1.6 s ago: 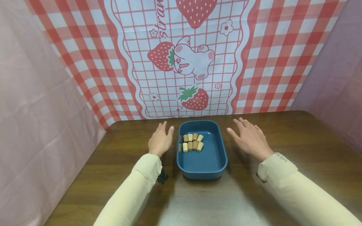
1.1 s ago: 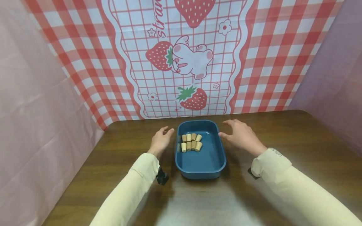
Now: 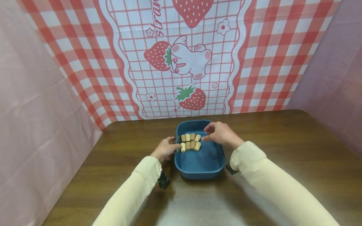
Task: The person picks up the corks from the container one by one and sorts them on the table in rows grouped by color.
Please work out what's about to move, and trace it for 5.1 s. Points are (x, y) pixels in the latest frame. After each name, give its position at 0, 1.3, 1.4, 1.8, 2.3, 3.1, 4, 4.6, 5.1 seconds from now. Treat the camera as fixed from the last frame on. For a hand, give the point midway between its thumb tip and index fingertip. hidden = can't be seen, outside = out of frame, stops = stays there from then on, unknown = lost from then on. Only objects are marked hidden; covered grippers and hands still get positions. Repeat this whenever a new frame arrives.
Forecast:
light beige cork: (197, 146) (197, 146) (197, 146) hidden hidden hidden (212, 128) (221, 131) (227, 137)
right hand: (206, 135) (201, 143) (202, 144) (200, 146) (200, 147) (201, 143) (214, 129) (223, 132) (229, 138)

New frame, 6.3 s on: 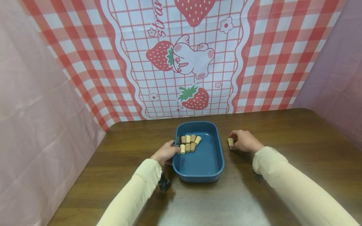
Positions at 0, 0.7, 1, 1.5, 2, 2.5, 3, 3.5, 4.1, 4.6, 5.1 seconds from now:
right hand: (232, 143) (231, 141) (227, 132) (217, 126) (209, 125) (202, 129) (200, 137) (202, 139) (200, 142) (200, 141) (201, 138)

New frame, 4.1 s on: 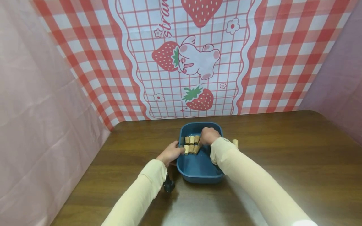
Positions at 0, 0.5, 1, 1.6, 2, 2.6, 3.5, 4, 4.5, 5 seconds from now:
light beige cork: hidden hidden hidden (207, 128) (214, 127) (229, 126) (247, 140) (248, 143) stops
right hand: (204, 143) (204, 142) (206, 139) (210, 127) (215, 126) (230, 127) (248, 141) (249, 144) stops

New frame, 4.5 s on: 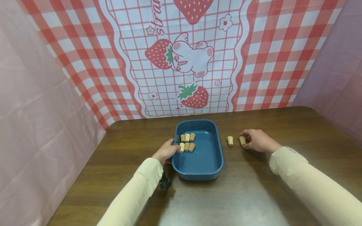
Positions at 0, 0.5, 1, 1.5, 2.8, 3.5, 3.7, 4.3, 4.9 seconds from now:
right hand: (244, 142) (243, 141) (240, 133) (225, 131) (190, 133) (185, 141) (186, 142) (185, 146) (184, 147)

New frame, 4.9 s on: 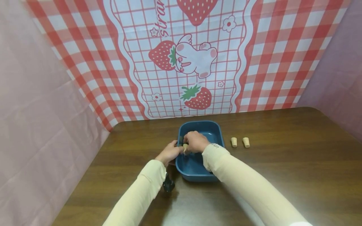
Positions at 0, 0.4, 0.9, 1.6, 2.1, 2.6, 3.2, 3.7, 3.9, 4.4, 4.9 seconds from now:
light beige cork: (185, 148) (186, 144) (187, 134) (201, 124) (218, 121) (232, 126) (248, 132) (255, 138) (257, 140) stops
right hand: (188, 148) (189, 142) (190, 135) (204, 124) (219, 122) (234, 126) (251, 133) (258, 138) (259, 140) stops

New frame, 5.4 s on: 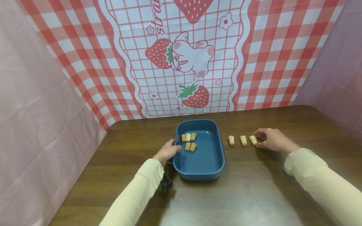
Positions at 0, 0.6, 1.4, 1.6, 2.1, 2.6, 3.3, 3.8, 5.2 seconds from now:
right hand: (257, 141) (260, 140) (251, 130) (244, 128) (225, 124) (206, 122) (194, 126) (191, 130) (191, 136)

